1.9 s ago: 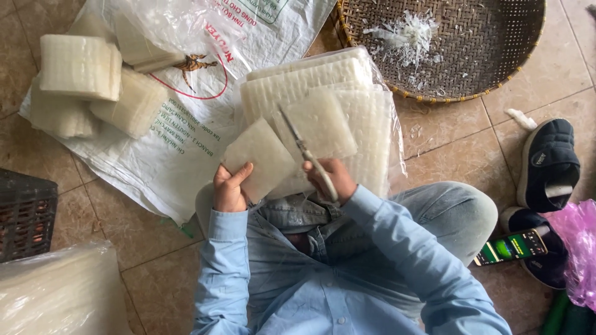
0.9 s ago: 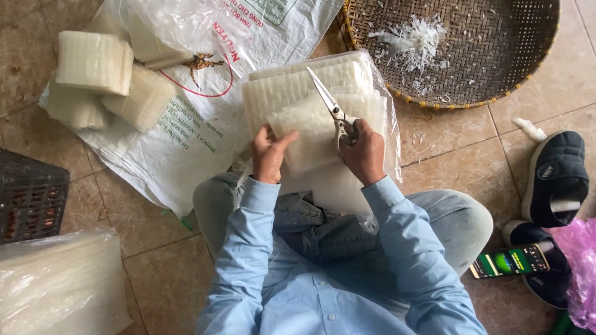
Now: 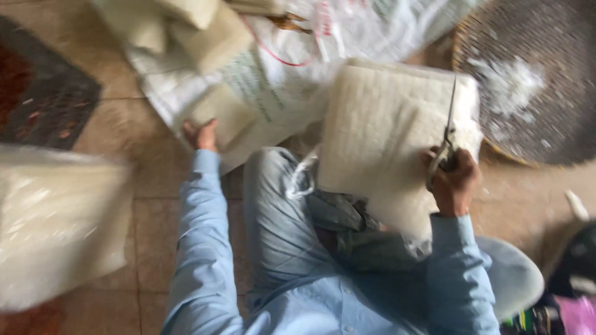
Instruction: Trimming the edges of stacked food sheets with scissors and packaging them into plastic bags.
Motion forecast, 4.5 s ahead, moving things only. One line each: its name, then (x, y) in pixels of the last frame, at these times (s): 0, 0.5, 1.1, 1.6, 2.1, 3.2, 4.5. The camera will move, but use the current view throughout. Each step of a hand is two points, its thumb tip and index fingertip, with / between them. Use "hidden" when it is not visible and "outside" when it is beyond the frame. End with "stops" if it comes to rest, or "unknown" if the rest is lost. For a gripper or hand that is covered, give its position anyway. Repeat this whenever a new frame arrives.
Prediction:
metal scissors: (447, 141) (486, 174) (446, 164) (458, 169) (450, 120) (506, 131) (497, 122)
small square rice paper stack: (222, 115) (243, 118) stops
rectangular rice paper stack: (417, 167) (417, 167) (424, 168) (402, 181) (399, 169) (409, 141) (413, 125)
left hand: (214, 115)/(186, 113) (318, 186)/(315, 182) (380, 204)/(372, 198) (348, 189)/(353, 188) (364, 199)/(348, 192) (360, 137)/(347, 128) (349, 137)/(345, 112)
right hand: (419, 156)/(441, 164) (452, 188)/(469, 194) (433, 189)/(450, 190) (444, 189)/(459, 193) (430, 156)/(458, 134) (451, 150)/(484, 134) (472, 145)/(481, 148)

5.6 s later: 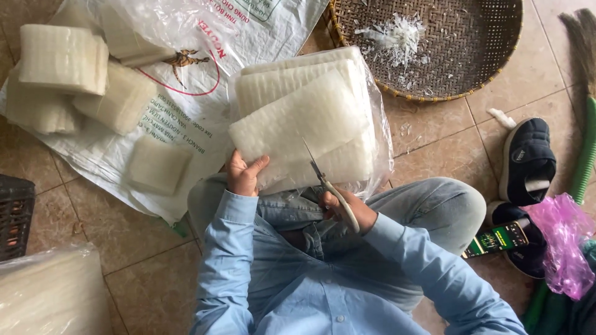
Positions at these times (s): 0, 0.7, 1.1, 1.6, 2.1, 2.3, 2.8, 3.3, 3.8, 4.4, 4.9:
metal scissors: (323, 181) (322, 184) (320, 178) (317, 166) (313, 158) (308, 146) (326, 149) (361, 118) (349, 114) (358, 124) (374, 126)
rectangular rice paper stack: (298, 126) (297, 127) (305, 137) (303, 143) (304, 140) (302, 142) (265, 149) (326, 124) (326, 129) (316, 129) (135, 184)
left hand: (270, 157)/(255, 146) (273, 162)/(258, 150) (278, 167)/(264, 155) (277, 171)/(264, 159) (272, 167)/(260, 157) (270, 167)/(259, 157) (266, 164)/(253, 153) (327, 146)/(304, 134) (309, 128)/(277, 119) (302, 139)/(278, 116) (135, 195)/(108, 195)
right hand: (322, 193)/(322, 205) (322, 197)/(327, 214) (318, 190)/(324, 209) (316, 171)/(320, 201) (309, 164)/(318, 196) (307, 145)/(316, 187) (322, 154)/(329, 171) (348, 141)/(367, 135) (355, 138)/(363, 134) (355, 142)/(362, 138) (360, 145)/(373, 142)

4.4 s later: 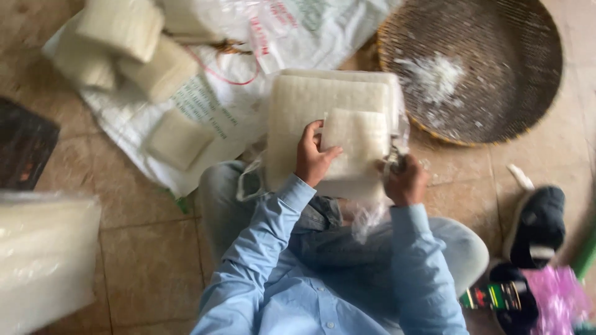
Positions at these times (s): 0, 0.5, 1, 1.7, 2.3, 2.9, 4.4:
metal scissors: (393, 149) (408, 155) (402, 147) (454, 160) (489, 154) (489, 154) (385, 146)
rectangular rice paper stack: (355, 142) (174, 150) (176, 144) stops
batch of rice paper sheets: hidden hidden hidden (360, 153) (384, 145) (385, 154) (328, 143)
single translucent rice paper sheet: hidden hidden hidden hidden (288, 138) (308, 85) (310, 64)
left hand: (337, 149)/(320, 122) (165, 161)/(142, 155) (242, 136)/(228, 128) (279, 135)/(272, 124) (286, 131)/(271, 111) (280, 107)/(262, 80) (303, 163)/(276, 144)
right hand: (385, 165)/(393, 163) (389, 169)/(403, 170) (381, 172)/(404, 173) (422, 171)/(435, 165) (449, 176)/(462, 173) (453, 181)/(463, 176) (382, 166)/(392, 164)

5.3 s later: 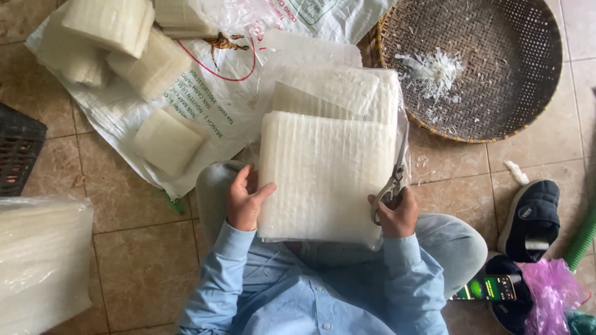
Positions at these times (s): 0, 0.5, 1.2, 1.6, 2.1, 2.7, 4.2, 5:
metal scissors: (398, 174) (395, 176) (435, 212) (420, 154) (433, 138) (417, 181) (341, 222) (342, 209)
batch of rice paper sheets: (324, 177) (325, 181) (355, 249) (341, 139) (338, 102) (322, 130) (331, 131) (340, 145)
left hand: (280, 186)/(256, 163) (286, 204)/(271, 188) (277, 246)/(268, 234) (278, 168)/(271, 157) (299, 148)/(285, 145) (295, 155)/(279, 143) (303, 161)/(288, 150) (308, 166)/(294, 151)
right hand: (367, 196)/(392, 200) (375, 201)/(392, 198) (386, 221)/(409, 214) (389, 158)/(414, 152) (391, 146)/(417, 147) (397, 191)/(402, 199) (336, 231)/(333, 250) (341, 215)/(330, 232)

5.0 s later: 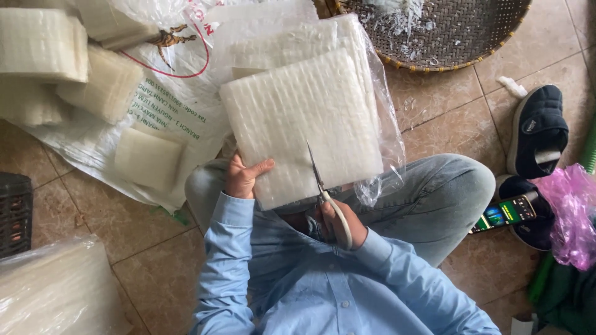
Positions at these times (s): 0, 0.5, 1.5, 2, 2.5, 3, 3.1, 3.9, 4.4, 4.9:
metal scissors: (323, 193) (319, 186) (314, 164) (310, 152) (307, 138) (302, 120) (302, 121) (305, 99) (340, 109) (354, 141)
batch of rice paper sheets: (302, 128) (301, 129) (305, 133) (299, 128) (302, 124) (298, 124) (299, 124) (270, 135) (292, 144) (300, 140)
left hand: (275, 160)/(257, 148) (276, 161)/(258, 147) (274, 165)/(258, 154) (272, 157)/(255, 150) (272, 154)/(255, 148) (270, 154)/(253, 148) (269, 154)/(253, 148) (269, 153)/(253, 145) (278, 173)/(270, 145) (273, 167)/(261, 167)
right hand: (323, 200)/(317, 218) (317, 194)/(317, 219) (317, 166)/(312, 203) (309, 156)/(314, 190) (304, 147)/(311, 174) (298, 129)/(303, 156) (297, 130)/(308, 158) (300, 108)/(307, 136) (306, 147)/(314, 127) (313, 148)/(320, 147)

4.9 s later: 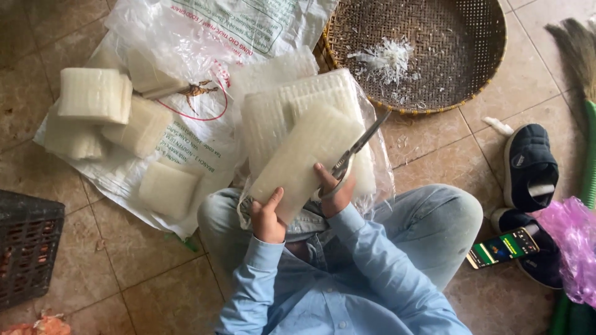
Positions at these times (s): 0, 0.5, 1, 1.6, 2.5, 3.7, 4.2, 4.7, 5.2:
metal scissors: (348, 156) (345, 160) (360, 212) (318, 197) (318, 186) (306, 170) (306, 172) (371, 123) (330, 137)
batch of rice paper sheets: (303, 158) (299, 162) (294, 152) (294, 154) (302, 158) (298, 157) (267, 167) (315, 136) (304, 140)
left hand: (279, 183)/(270, 185) (282, 183)/(268, 187) (267, 171)/(254, 168) (271, 173)/(258, 168) (278, 179)/(265, 170) (272, 180)/(261, 175) (264, 176)/(252, 175) (320, 150)/(304, 138) (309, 154)/(282, 140)
right hand: (313, 163)/(319, 163) (316, 167)/(323, 169) (360, 222)/(358, 237) (310, 210)/(317, 221) (317, 197)/(319, 219) (306, 175)/(311, 202) (308, 178)/(315, 201) (354, 141)/(370, 131) (342, 155)/(342, 145)

